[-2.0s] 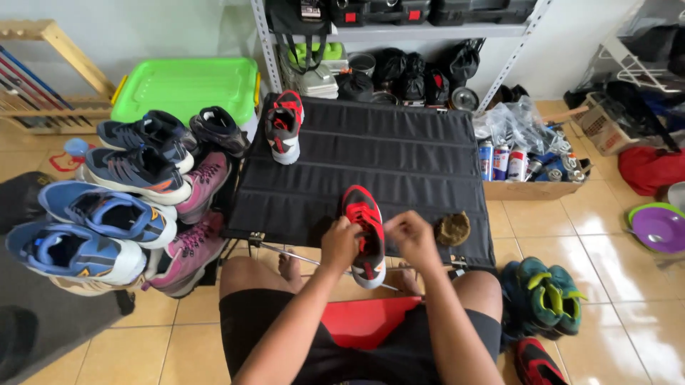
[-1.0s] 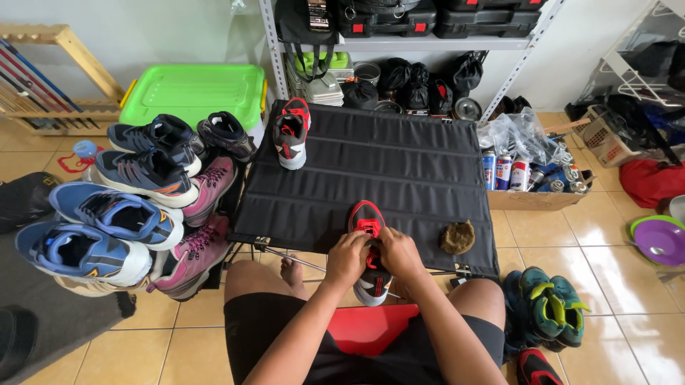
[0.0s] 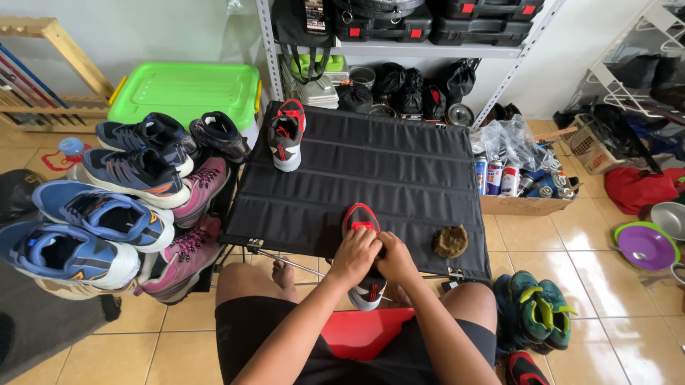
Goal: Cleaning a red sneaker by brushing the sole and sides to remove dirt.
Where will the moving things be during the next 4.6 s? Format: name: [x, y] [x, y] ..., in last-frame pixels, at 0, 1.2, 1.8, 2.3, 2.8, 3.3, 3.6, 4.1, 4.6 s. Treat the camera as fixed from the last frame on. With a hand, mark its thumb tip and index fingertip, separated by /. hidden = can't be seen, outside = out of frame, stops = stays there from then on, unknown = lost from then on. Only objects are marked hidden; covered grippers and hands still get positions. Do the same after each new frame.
red sneaker with grey sole: [364, 255] [363, 255] [363, 255] [362, 256] [359, 257] [358, 256] [359, 256] [343, 250] [335, 244]
left hand: [378, 246]/[376, 248] [373, 244]/[378, 244] [369, 240]/[372, 239] [379, 242]/[374, 240] [372, 240]/[369, 237] [376, 245]/[373, 242] [356, 237]/[345, 231] [343, 241]/[338, 237] [352, 253]/[331, 229]

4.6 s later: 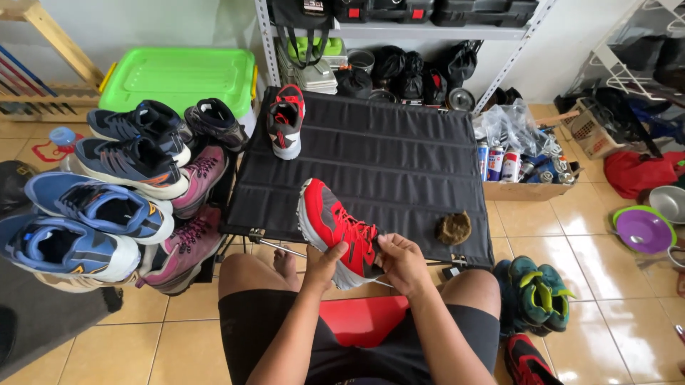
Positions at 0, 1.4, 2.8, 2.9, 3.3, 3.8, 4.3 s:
red sneaker with grey sole: [338, 234] [317, 232] [330, 236] [329, 232] [363, 240] [352, 245] [340, 242]
left hand: [355, 243]/[334, 219] [309, 205]/[301, 221] [319, 214]/[318, 224] [312, 227]/[325, 221] [309, 225]/[306, 210] [311, 235]/[295, 211] [361, 247]/[326, 220]
right hand: [380, 238]/[379, 243] [404, 234]/[408, 228] [376, 245]/[390, 224] [360, 266]/[375, 228] [389, 256]/[398, 245] [384, 259]/[390, 252] [432, 225]/[446, 218]

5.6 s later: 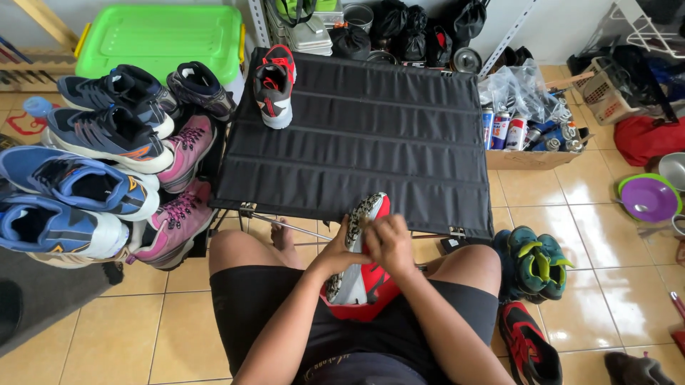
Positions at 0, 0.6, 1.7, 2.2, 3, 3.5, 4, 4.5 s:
brown scrubbing pad: [366, 226] [363, 229] [378, 200] [374, 213] [379, 213] [375, 218] [388, 199] [359, 242]
right hand: [369, 227]/[370, 228] [365, 231]/[365, 228] [379, 202]/[383, 201] [377, 219]/[380, 218] [381, 217]/[385, 219] [378, 223]/[381, 226] [385, 199]/[386, 194] [355, 240]/[355, 233]

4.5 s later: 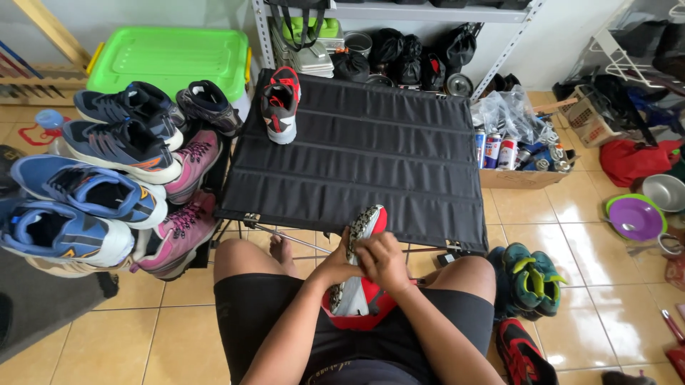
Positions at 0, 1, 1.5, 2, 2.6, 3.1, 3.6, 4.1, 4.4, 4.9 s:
red sneaker with grey sole: [359, 265] [367, 237] [357, 235] [353, 237] [363, 245] [358, 240] [352, 230] [345, 225] [344, 223] [335, 218]
brown scrubbing pad: [362, 247] [359, 256] [358, 261] [353, 246] [377, 213] [363, 232] [356, 246] [350, 263] [347, 250] [331, 265]
left hand: [371, 276]/[348, 229] [370, 277]/[347, 232] [356, 273]/[335, 227] [356, 268]/[335, 232] [369, 271]/[346, 235] [366, 266]/[346, 229] [349, 253]/[332, 228] [336, 239]/[320, 226] [337, 236]/[321, 222] [332, 225]/[316, 218]
right hand: [357, 248]/[356, 241] [355, 259]/[358, 257] [353, 262]/[354, 259] [350, 248]/[351, 245] [370, 215]/[372, 210] [356, 240]/[357, 234] [355, 249]/[354, 244] [347, 266]/[346, 259] [347, 250]/[346, 247] [332, 268]/[332, 265]

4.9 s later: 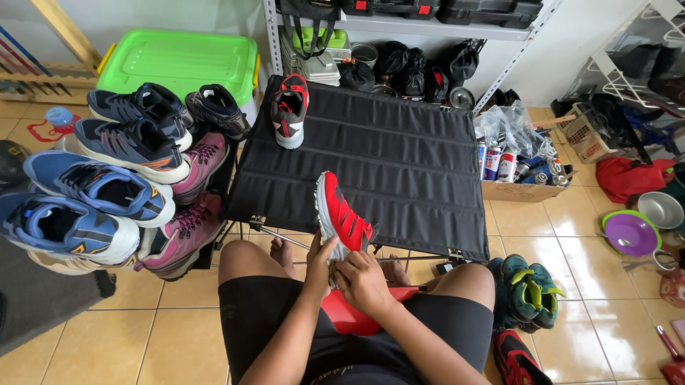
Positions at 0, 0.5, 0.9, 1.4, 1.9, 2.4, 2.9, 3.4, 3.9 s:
red sneaker with grey sole: [341, 222] [327, 221] [326, 216] [334, 222] [337, 222] [329, 221] [326, 223] [333, 222] [348, 219]
brown scrubbing pad: [336, 268] [332, 269] [338, 255] [350, 260] [349, 255] [349, 254] [362, 253] [342, 252] [350, 263]
left hand: [340, 229]/[323, 222] [325, 226]/[312, 219] [325, 225]/[309, 214] [334, 229]/[314, 215] [335, 236]/[310, 227] [329, 232]/[306, 227] [325, 226]/[305, 224] [335, 235]/[311, 230] [340, 233]/[322, 221]
right hand: [337, 272]/[337, 269] [332, 273]/[332, 267] [337, 257]/[338, 253] [347, 265]/[348, 260] [349, 255]/[347, 251] [348, 256]/[347, 251] [360, 259]/[362, 255] [340, 254]/[340, 248] [348, 264]/[348, 259]

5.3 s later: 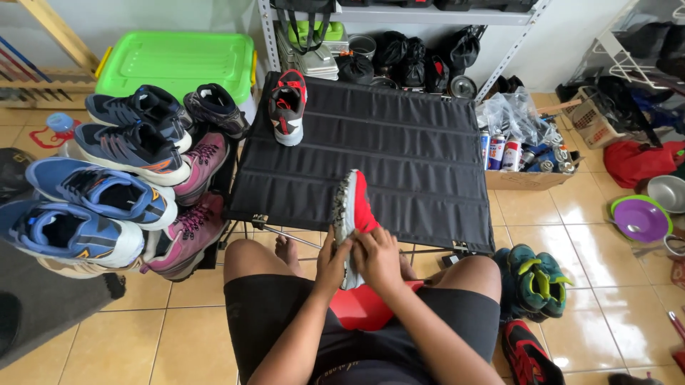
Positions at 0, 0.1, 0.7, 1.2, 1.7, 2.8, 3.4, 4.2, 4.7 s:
red sneaker with grey sole: [354, 222] [351, 216] [331, 215] [356, 225] [351, 222] [362, 227] stops
brown scrubbing pad: [358, 240] [352, 248] [365, 250] [376, 252] [363, 259] [403, 233] [381, 238] [368, 243] [358, 246]
left hand: [351, 237]/[332, 224] [344, 232]/[325, 222] [313, 220]/[333, 212] [336, 229]/[351, 227] [364, 247]/[342, 231] [355, 243]/[349, 234] stops
right hand: [356, 245]/[356, 238] [349, 253]/[350, 246] [360, 262]/[356, 261] [374, 257]/[373, 255] [359, 258]/[360, 253] [401, 230]/[403, 228] [379, 239]/[379, 233] [367, 245]/[366, 239] [357, 250]/[355, 245]

